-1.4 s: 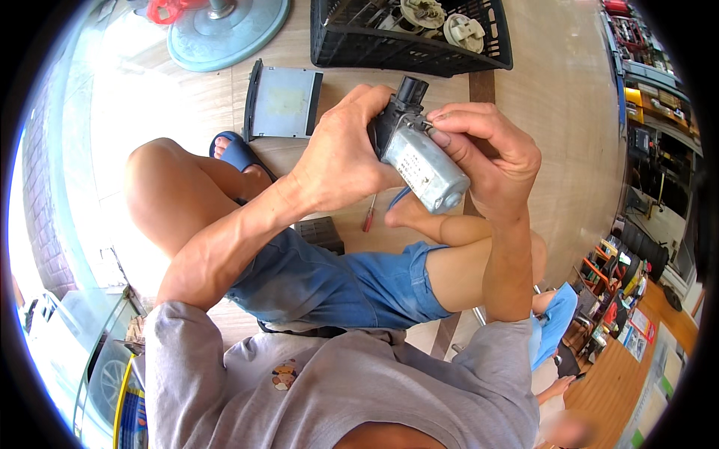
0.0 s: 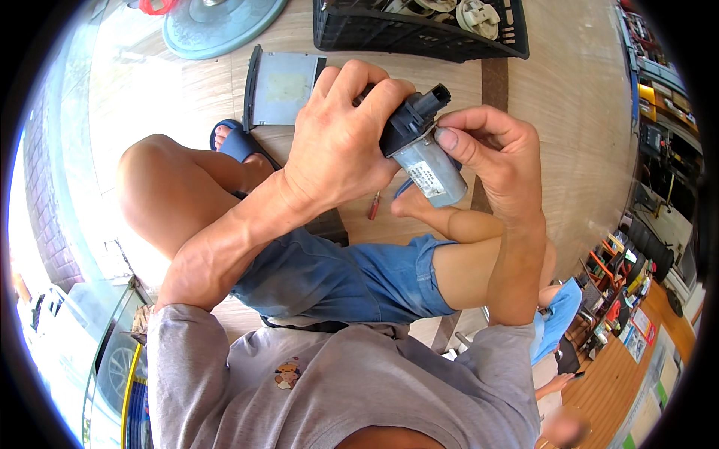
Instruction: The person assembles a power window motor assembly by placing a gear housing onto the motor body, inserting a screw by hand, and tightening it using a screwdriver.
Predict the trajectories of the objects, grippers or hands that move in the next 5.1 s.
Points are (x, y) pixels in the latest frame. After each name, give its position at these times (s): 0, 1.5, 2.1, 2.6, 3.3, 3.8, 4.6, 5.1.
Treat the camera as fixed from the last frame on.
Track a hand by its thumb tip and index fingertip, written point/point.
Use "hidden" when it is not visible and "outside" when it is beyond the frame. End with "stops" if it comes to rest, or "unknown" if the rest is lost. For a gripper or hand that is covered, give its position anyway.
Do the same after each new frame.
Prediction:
power window motor assembly: (412, 144) (408, 125) (406, 128) (403, 130) (395, 125) (341, 89) (365, 95) (366, 68)
red-handled screwdriver: (376, 199) (376, 199) (376, 199) (376, 199) (376, 199) (376, 199) (364, 208) (374, 196)
small metal screw: (431, 128) hidden (424, 114) hidden hidden hidden (361, 62) (358, 37)
left hand: (391, 133)/(410, 94) (375, 114)/(398, 81) (374, 115)/(398, 82) (369, 117)/(395, 83) (360, 115)/(386, 78) (340, 92)/(314, 54) (365, 116)/(340, 57) (382, 102)/(354, 55)
right hand: (441, 135)/(438, 130) (439, 110)/(427, 113) (433, 117)/(426, 113) (432, 110)/(421, 114) (424, 109)/(412, 117) (384, 132)/(391, 134) (368, 207)/(380, 202) (376, 192)/(384, 190)

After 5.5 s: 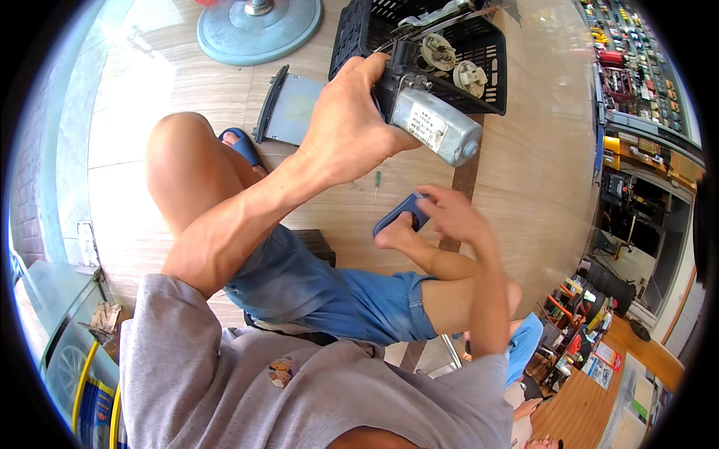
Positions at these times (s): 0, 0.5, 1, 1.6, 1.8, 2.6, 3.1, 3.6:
power window motor assembly: (418, 109) (413, 99) (418, 123) (427, 132) (433, 133) (438, 135) stops
red-handled screwdriver: (425, 198) (564, 112) (564, 187) (533, 190) (532, 190) (535, 195) (539, 192) (540, 188)
small metal screw: (422, 83) (423, 95) (423, 104) (442, 113) (444, 114) (447, 114) (448, 110) (445, 108)
left hand: (421, 132)/(396, 85) (420, 124)/(397, 96) (424, 146)/(400, 112) (429, 158)/(417, 120) (439, 157)/(420, 124) (440, 154)/(421, 118) unknown
right hand: (424, 202)/(419, 196) (610, 173)/(616, 146) (630, 256)/(636, 212) (598, 258)/(619, 220) (594, 258)/(616, 219) (592, 253)/(613, 220) (595, 255)/(616, 225) (598, 250)/(617, 221)

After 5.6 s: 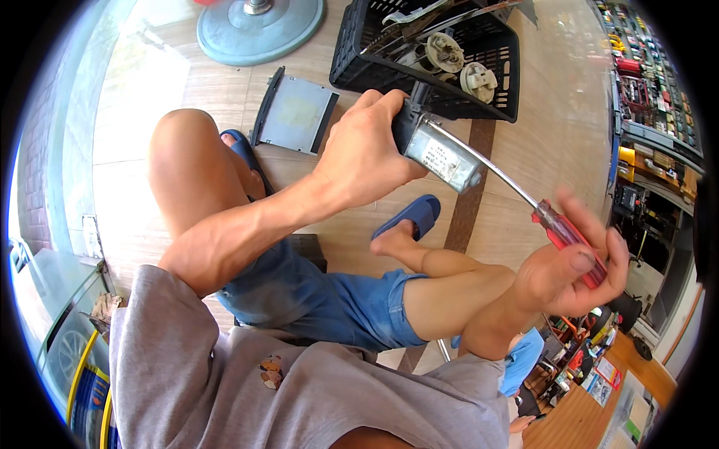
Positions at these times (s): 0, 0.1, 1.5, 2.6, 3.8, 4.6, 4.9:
red-handled screwdriver: (528, 199) (529, 199) (520, 192) (526, 192) (523, 194) (540, 212) (540, 212)
small metal screw: (426, 120) (428, 120) (422, 116) (423, 120) (425, 124) (443, 122) (443, 125)
right hand: (568, 240)/(609, 226) (582, 240)/(624, 230) (561, 257)/(608, 234) (575, 244)/(619, 222) (554, 244)/(602, 225) (591, 268)/(619, 258) (592, 266)/(617, 256)

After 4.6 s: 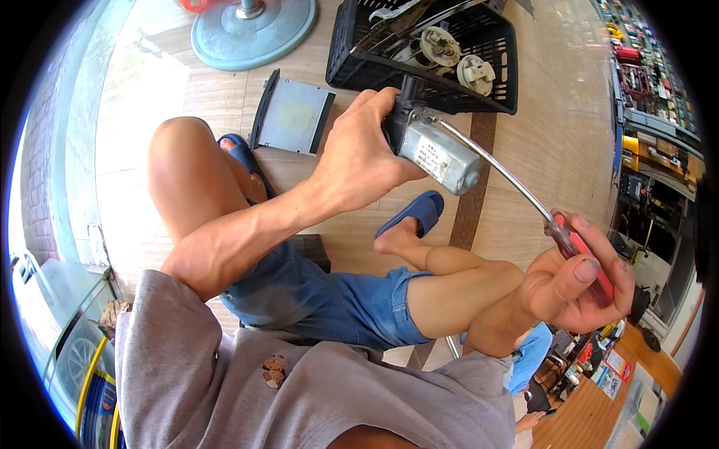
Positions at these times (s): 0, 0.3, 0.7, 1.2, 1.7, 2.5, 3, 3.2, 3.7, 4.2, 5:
red-handled screwdriver: (539, 207) (539, 207) (535, 206) (534, 206) (533, 205) (535, 205) (537, 212) (527, 215) (527, 216) (528, 212) (542, 192)
left hand: (426, 167)/(405, 122) (425, 167)/(408, 122) (426, 167)/(409, 118) (425, 165)/(407, 116) (422, 165)/(407, 115) (425, 162)/(407, 112) (428, 163)/(410, 112) (423, 160)/(406, 110) (414, 156)/(406, 116) (413, 154)/(404, 111) (415, 155)/(401, 103)
right hand: (594, 265)/(624, 254) (595, 263)/(622, 252) (592, 259)/(619, 251) (589, 257)/(617, 254) (581, 256)/(615, 252) (585, 263)/(619, 260) (582, 279)/(613, 275) (577, 282)/(606, 280) (577, 278)/(605, 281) (577, 275)/(606, 279) (593, 248)/(632, 236)

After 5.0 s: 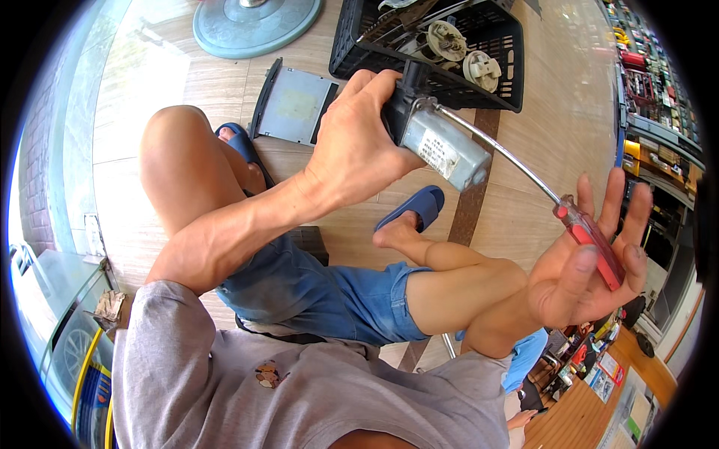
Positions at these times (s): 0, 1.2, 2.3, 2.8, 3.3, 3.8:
red-handled screwdriver: (545, 189) (537, 180) (536, 180) (533, 179) (532, 185) (531, 186)
right hand: (596, 247)/(634, 236) (590, 245)/(628, 225) (579, 244)/(617, 223) (574, 242)/(612, 223) (562, 235)/(608, 223) (565, 237)/(606, 225)

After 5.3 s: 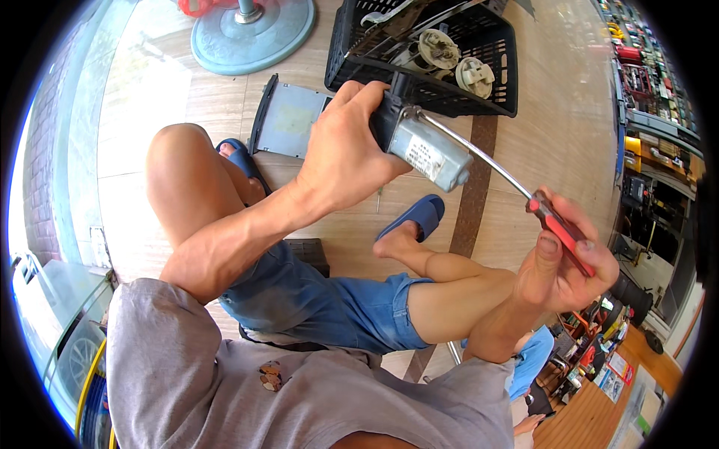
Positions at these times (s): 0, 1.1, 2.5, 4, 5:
power window motor assembly: (410, 137) (418, 145) (420, 142) (413, 138) (330, 141)
left hand: (405, 157)/(393, 110) (417, 164)/(401, 110) (415, 159)/(402, 113) (405, 151)/(392, 102) (367, 117)/(356, 106)
right hand: (548, 241)/(586, 240) (560, 260)/(597, 250) (563, 247)/(607, 229) (552, 255)/(589, 247) (529, 156)/(530, 143)

